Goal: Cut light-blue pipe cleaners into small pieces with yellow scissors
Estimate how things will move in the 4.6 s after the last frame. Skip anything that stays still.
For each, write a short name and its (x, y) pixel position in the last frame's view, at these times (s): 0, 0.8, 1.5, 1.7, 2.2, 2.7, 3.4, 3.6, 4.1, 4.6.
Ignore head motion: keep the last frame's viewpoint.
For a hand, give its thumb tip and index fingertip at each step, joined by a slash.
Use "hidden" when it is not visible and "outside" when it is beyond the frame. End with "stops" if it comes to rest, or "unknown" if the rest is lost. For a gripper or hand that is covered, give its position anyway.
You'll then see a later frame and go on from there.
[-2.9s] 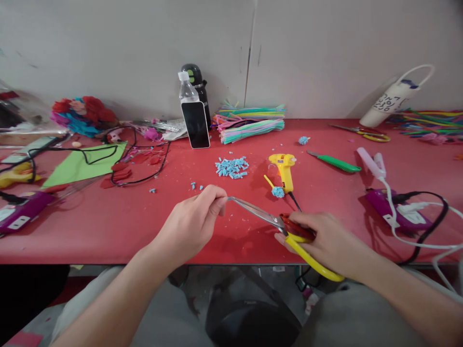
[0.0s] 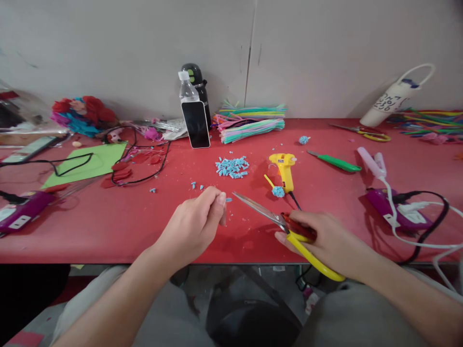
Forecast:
left hand: (222, 199)/(219, 217) (225, 200)/(220, 218) (223, 199)/(220, 216) (224, 199)/(220, 216) (225, 199)/(221, 215) (223, 199)/(221, 214) (224, 201)/(222, 212) (224, 201)/(221, 212) (224, 201)/(223, 211) (220, 199)/(219, 206)

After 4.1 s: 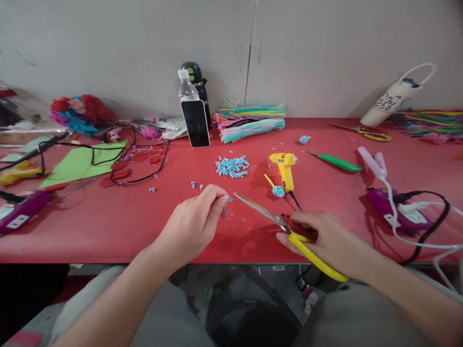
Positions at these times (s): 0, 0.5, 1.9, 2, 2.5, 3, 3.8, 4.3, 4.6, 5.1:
short light-blue pipe cleaner piece: (230, 200) (227, 197) (193, 191) (194, 191) (194, 194) (190, 208) (167, 212) (152, 214) stops
left hand: (224, 200)/(223, 210) (220, 198)/(218, 206) (193, 189)/(190, 190) (195, 190)/(190, 191) (194, 191)/(190, 195) (187, 206)/(183, 210) (178, 212)/(175, 216) (172, 185)/(166, 193) (218, 179)/(220, 181) (227, 173)/(231, 171)
right hand: (282, 239)/(306, 241) (282, 237)/(306, 239) (282, 231)/(303, 235) (283, 232)/(301, 235) (281, 233)/(302, 237) (283, 234)/(301, 237) (285, 236)/(299, 238) (288, 231)/(300, 234) (290, 230)/(303, 232) (292, 231)/(303, 234)

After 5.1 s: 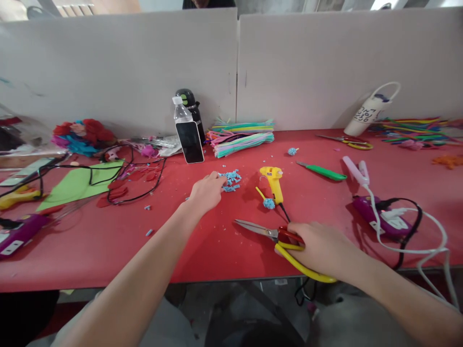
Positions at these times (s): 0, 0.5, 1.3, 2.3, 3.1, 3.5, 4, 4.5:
short light-blue pipe cleaner piece: hidden hidden (216, 209) (221, 217) stops
left hand: (221, 188)/(225, 186) (215, 189)/(217, 191) (213, 214)/(219, 210) (215, 221)/(218, 222) (216, 223)/(218, 225) (216, 223)/(219, 222) (216, 223)/(219, 225) (216, 224)/(219, 226)
right hand: (283, 244)/(295, 246) (285, 244)/(295, 246) (277, 243)/(301, 243) (277, 252)/(299, 249) (279, 250)/(299, 251) (281, 250)/(298, 250) stops

